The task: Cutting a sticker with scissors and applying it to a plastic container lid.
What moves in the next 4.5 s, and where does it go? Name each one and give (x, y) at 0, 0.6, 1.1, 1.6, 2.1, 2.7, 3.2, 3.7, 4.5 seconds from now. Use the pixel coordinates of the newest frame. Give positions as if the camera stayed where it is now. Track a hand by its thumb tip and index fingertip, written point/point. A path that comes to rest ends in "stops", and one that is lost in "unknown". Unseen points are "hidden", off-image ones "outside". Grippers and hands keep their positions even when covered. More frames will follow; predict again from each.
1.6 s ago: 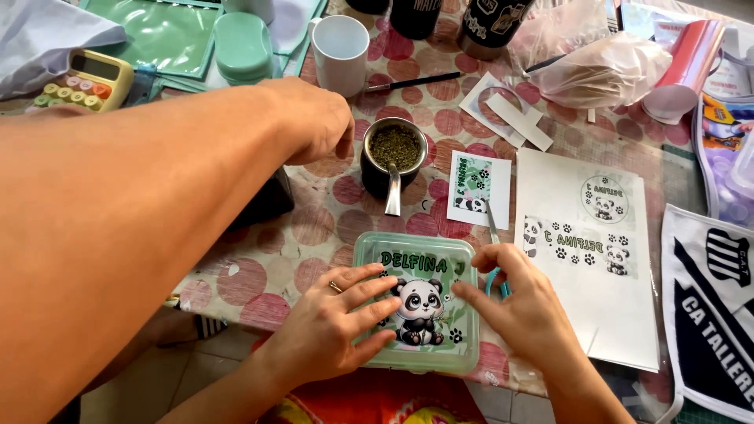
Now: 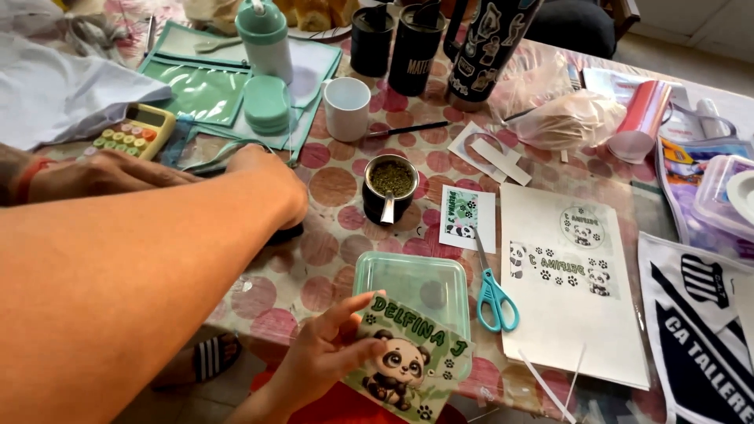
large green panda sticker: (403, 359) (439, 366) (440, 381) (442, 376) stops
left hand: (380, 348)/(380, 293) (423, 352)/(429, 299) (430, 370)/(448, 319) (427, 374)/(448, 319) stops

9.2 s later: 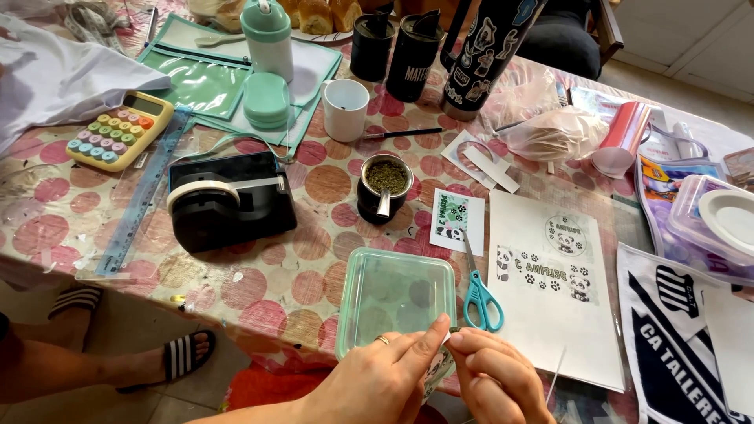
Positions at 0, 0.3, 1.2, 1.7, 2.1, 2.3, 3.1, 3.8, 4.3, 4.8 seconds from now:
large green panda sticker: (437, 367) (437, 368) (431, 404) (419, 397) (420, 372) (419, 362) (395, 360) (399, 365) (405, 345) (409, 361)
left hand: (420, 375)/(441, 319) (422, 376)/(442, 319) (446, 377)/(454, 349) (428, 337)/(422, 357) (420, 326)/(416, 344) (407, 313)/(408, 327) (394, 328)/(412, 330) (400, 324)/(419, 320) (392, 293)/(401, 283) (387, 313)/(410, 320)
right hand: (443, 352)/(471, 380) (444, 354)/(471, 379) (452, 366)/(486, 403) (447, 379)/(463, 397) (431, 370)/(424, 338) (433, 364)/(426, 344) (408, 371)/(394, 372) (437, 359)/(425, 325) (438, 357)/(424, 361) (451, 370)/(450, 361)

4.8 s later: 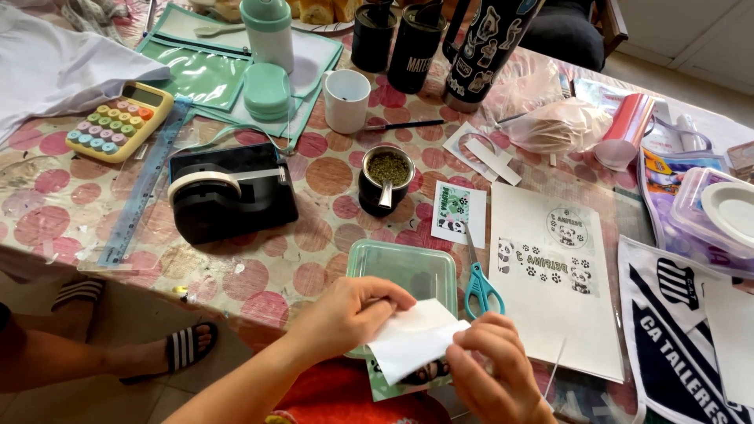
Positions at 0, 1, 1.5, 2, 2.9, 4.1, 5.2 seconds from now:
large green panda sticker: (413, 351) (416, 311) (411, 303) stops
left hand: (391, 304)/(414, 311) (396, 320)/(404, 301) (392, 316)/(374, 258) (375, 316)/(375, 277) (366, 307)/(379, 275) (361, 268)/(366, 252) (364, 275)/(373, 273)
right hand: (455, 359)/(455, 350) (465, 324)/(474, 295) (449, 324)/(460, 289) (441, 338)/(451, 300) (439, 339)/(452, 297) (446, 347)/(457, 300) (448, 356)/(461, 308)

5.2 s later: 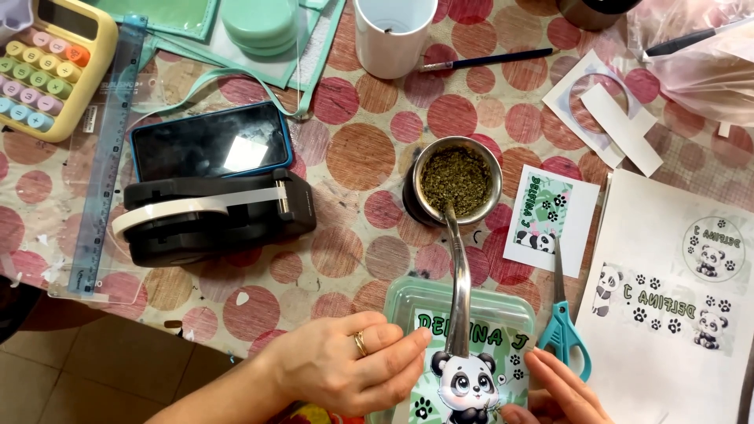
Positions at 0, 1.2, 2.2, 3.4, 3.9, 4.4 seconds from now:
left hand: (407, 376)/(419, 362) (403, 375)/(413, 359) (396, 376)/(410, 359) (401, 365)/(412, 352) (398, 358)/(413, 352) (402, 356)/(413, 348)

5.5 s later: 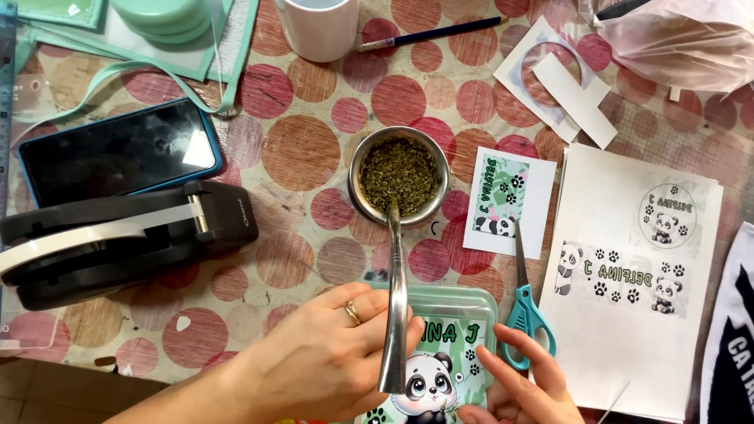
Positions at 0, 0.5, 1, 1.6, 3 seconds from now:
left hand: (396, 371)/(418, 326) (409, 365)/(425, 326) (412, 367)/(430, 325) (414, 369)/(434, 323) (453, 342)/(465, 329)

